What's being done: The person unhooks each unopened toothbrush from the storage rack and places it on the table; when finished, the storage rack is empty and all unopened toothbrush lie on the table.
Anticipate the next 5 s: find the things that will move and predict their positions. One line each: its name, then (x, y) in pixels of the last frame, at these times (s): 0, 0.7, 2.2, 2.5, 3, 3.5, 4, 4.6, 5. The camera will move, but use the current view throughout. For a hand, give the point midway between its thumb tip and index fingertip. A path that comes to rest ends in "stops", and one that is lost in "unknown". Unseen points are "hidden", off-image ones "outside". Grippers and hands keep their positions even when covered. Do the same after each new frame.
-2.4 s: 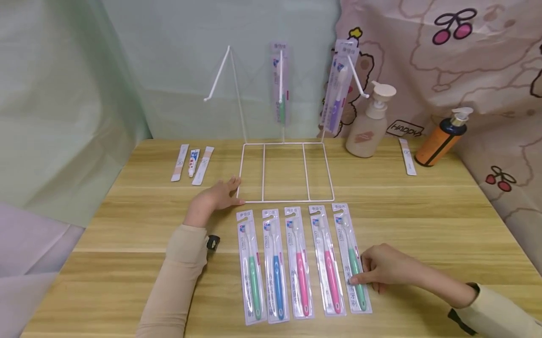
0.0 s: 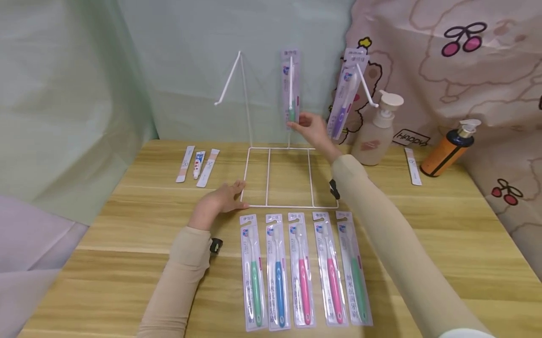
packaged green toothbrush: (291, 90) (287, 108) (290, 157) (319, 177) (376, 228) (382, 265) stops
right hand: (281, 121) (275, 146) (278, 190) (307, 210) (367, 247) (374, 277) (378, 280) (370, 233) (349, 179)

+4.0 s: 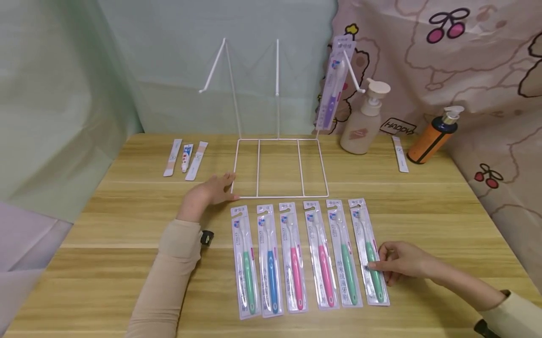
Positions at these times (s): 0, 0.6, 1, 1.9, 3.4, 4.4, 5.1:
packaged purple toothbrush: (335, 85) (335, 85) (335, 85) (335, 86) (326, 101) (347, 141) (382, 188)
right hand: (368, 266) (359, 221) (339, 169) (317, 114) (299, 131) (324, 175) (367, 216)

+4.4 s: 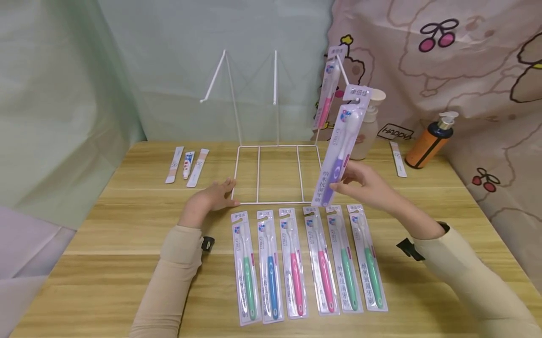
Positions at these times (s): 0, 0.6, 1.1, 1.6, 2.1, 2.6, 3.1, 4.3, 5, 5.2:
packaged purple toothbrush: (342, 146) (378, 191) (400, 240) (397, 252) (395, 253) (393, 254) (391, 255) stops
right hand: (321, 179) (365, 220) (394, 262) (394, 267) (396, 269) (396, 268) (397, 261) (322, 135) (315, 112) (316, 114)

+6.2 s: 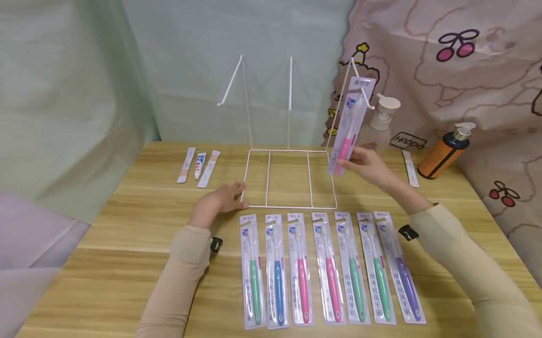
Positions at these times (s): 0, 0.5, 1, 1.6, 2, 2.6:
packaged pink toothbrush: (351, 126) (358, 145) (363, 152) (384, 154) (388, 153) (413, 193)
right hand: (330, 157) (338, 182) (346, 191) (373, 196) (374, 197) (406, 225)

